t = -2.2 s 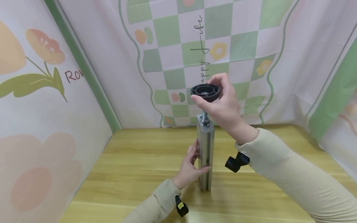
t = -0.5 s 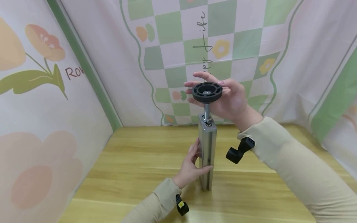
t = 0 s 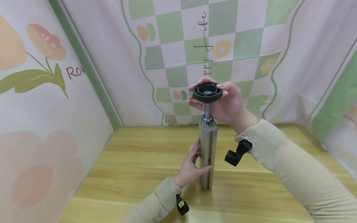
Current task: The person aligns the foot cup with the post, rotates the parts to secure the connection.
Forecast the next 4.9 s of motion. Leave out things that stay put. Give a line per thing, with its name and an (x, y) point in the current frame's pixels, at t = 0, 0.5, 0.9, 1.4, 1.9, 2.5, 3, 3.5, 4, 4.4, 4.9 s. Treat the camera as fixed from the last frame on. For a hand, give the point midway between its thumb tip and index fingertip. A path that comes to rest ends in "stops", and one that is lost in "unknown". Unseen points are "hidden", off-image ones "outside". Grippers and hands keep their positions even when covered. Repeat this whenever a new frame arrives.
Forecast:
right hand: (214, 87) (217, 86) (215, 86) (215, 88) (214, 89) (220, 83) (216, 79) (216, 82) (215, 85) (215, 85) (216, 91)

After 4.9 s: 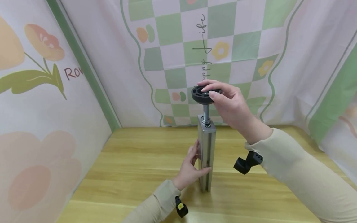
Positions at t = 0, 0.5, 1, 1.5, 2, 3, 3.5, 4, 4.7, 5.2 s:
right hand: (215, 93) (209, 98) (208, 98) (214, 91) (215, 82) (215, 87) (217, 89) (213, 92) (211, 95) (210, 95)

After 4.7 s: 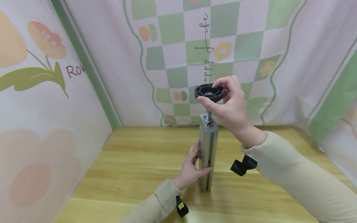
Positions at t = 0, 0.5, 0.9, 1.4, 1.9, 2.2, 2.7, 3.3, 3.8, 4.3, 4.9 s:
right hand: (214, 95) (213, 94) (216, 80) (216, 85) (218, 88) (219, 89) (218, 89) (214, 95) (215, 96) (216, 96) (215, 100)

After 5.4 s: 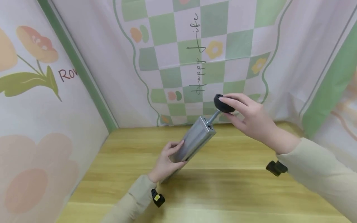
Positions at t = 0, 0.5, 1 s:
black foot cup with threaded stem: (224, 104) (235, 133) (236, 143)
silver aluminum post: (187, 149) (183, 155) (184, 159)
left hand: (193, 152) (193, 159) (197, 161)
right hand: (229, 107) (241, 131) (242, 142)

